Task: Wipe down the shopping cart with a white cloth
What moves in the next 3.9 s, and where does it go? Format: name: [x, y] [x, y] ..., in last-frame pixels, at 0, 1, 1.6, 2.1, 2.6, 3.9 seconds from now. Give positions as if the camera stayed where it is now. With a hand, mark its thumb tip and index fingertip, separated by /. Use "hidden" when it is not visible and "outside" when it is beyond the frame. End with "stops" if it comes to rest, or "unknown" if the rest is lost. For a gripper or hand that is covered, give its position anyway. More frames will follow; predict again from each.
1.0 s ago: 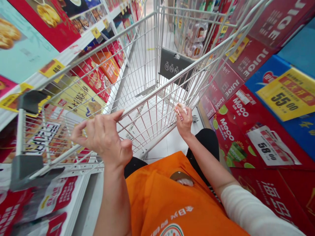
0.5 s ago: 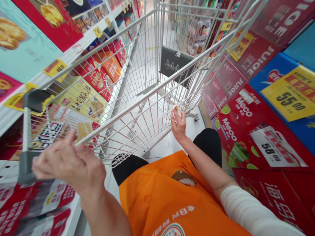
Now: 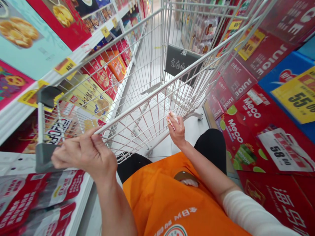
metal wire shopping cart: [150, 90] [151, 87] [150, 85] [147, 83] [145, 84] [136, 89]
white cloth: [172, 119] [167, 121] [166, 118] [163, 122] [159, 123] [151, 129]
left hand: [94, 136]/[99, 129] [103, 129]/[108, 125] [108, 125]/[113, 123] [134, 137]/[120, 127] [128, 153]/[121, 140] [108, 172]/[119, 147]
right hand: [171, 121]/[168, 113] [167, 124]/[163, 115] [165, 124]/[161, 115] [162, 126]/[158, 117] [159, 129]/[155, 120] [147, 138]/[145, 130]

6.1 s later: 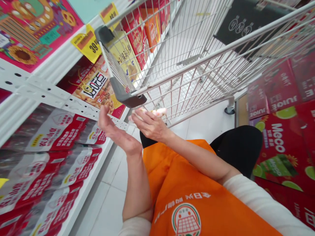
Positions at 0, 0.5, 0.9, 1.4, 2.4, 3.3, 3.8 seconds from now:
metal wire shopping cart: [187, 49] [188, 52] [188, 55] [189, 56] [194, 49] [197, 48] [199, 52]
white cloth: [152, 114] [173, 102] [168, 116] [163, 117] [178, 111] [192, 103] [197, 96]
left hand: [107, 137]/[104, 108] [123, 110]/[131, 87] [121, 109]/[131, 89] [127, 111]/[128, 87] [170, 117]/[165, 106] [180, 111]/[173, 98] [174, 109]/[171, 100]
right hand: [140, 129]/[130, 124] [165, 114]/[162, 110] [162, 125]/[160, 123] [158, 126]/[154, 124] [172, 118]/[168, 116] [184, 112]/[180, 111] [188, 105]/[183, 103]

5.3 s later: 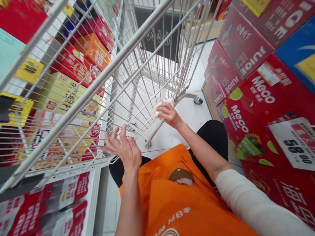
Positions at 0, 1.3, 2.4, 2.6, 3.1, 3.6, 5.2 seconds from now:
metal wire shopping cart: [118, 79] [119, 67] [118, 61] [117, 59] [121, 55] [124, 55] hidden
white cloth: [163, 106] [172, 93] [179, 69] [173, 91] [180, 80] [183, 81] [165, 106]
left hand: [129, 136]/[124, 124] [126, 134]/[120, 125] [167, 97]/[151, 88] [168, 98]/[151, 89] [168, 99]/[151, 90] [171, 99]/[151, 90] unknown
right hand: [156, 115]/[154, 115] [166, 95]/[169, 100] [173, 69]/[171, 74] [169, 90]/[169, 94] [177, 79]/[176, 82] [182, 79]/[181, 83] [163, 109]/[161, 109]

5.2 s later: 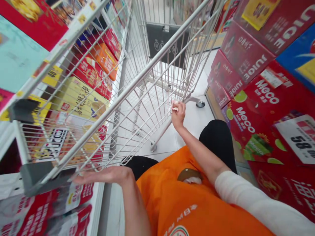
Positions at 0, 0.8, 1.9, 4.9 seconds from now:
metal wire shopping cart: hidden [129, 91] [121, 94] hidden
white cloth: [175, 107] [162, 124] [162, 124] [101, 109]
right hand: [174, 110]/[172, 110] [160, 130]/[157, 131] [160, 128]/[158, 128] [115, 124]/[87, 121]

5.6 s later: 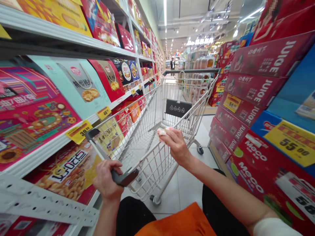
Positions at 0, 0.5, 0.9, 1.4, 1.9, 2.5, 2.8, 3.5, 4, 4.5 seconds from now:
metal wire shopping cart: hidden [157, 128] [160, 128] [165, 128] [167, 123] [168, 121] [168, 121] [167, 124] [166, 124] [165, 125]
white cloth: [162, 132] [179, 116] [185, 120] [195, 139] [198, 143] [183, 141] [176, 147] [194, 144] [198, 141] [168, 153]
right hand: [166, 141]/[157, 135] [180, 122]/[173, 120] [186, 127]/[179, 125] [200, 143]/[190, 148] [201, 153]/[192, 144] [188, 148]/[180, 139] [187, 151]/[176, 143] [198, 149]/[188, 138] [203, 146]/[194, 137] [170, 162]/[160, 151]

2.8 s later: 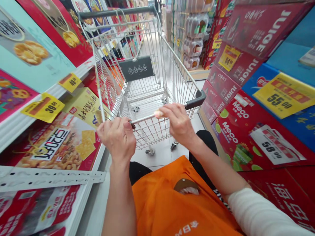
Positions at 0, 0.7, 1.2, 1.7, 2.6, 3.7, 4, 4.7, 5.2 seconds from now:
metal wire shopping cart: [144, 82] [144, 86] [140, 86] [138, 86] [141, 85] [152, 87] [157, 85] [163, 83] [161, 85]
white cloth: [158, 114] [179, 109] [183, 105] [148, 121] [162, 111] [167, 113] [173, 111] [188, 106] [182, 110]
left hand: [128, 123]/[133, 128] [141, 127]/[142, 128] [117, 135]/[125, 114] [108, 142]/[101, 116] [115, 127]/[142, 110] [126, 123]/[142, 120] [155, 117]/[159, 118] [150, 117]/[156, 120] [152, 121]/[157, 114]
right hand: [171, 117]/[158, 110] [183, 114]/[171, 103] [189, 109]/[178, 100] [151, 130]/[137, 120] [164, 121]/[159, 109] [163, 123]/[159, 120] [172, 121]/[166, 116] [181, 115]/[175, 111] [175, 121]/[170, 119]

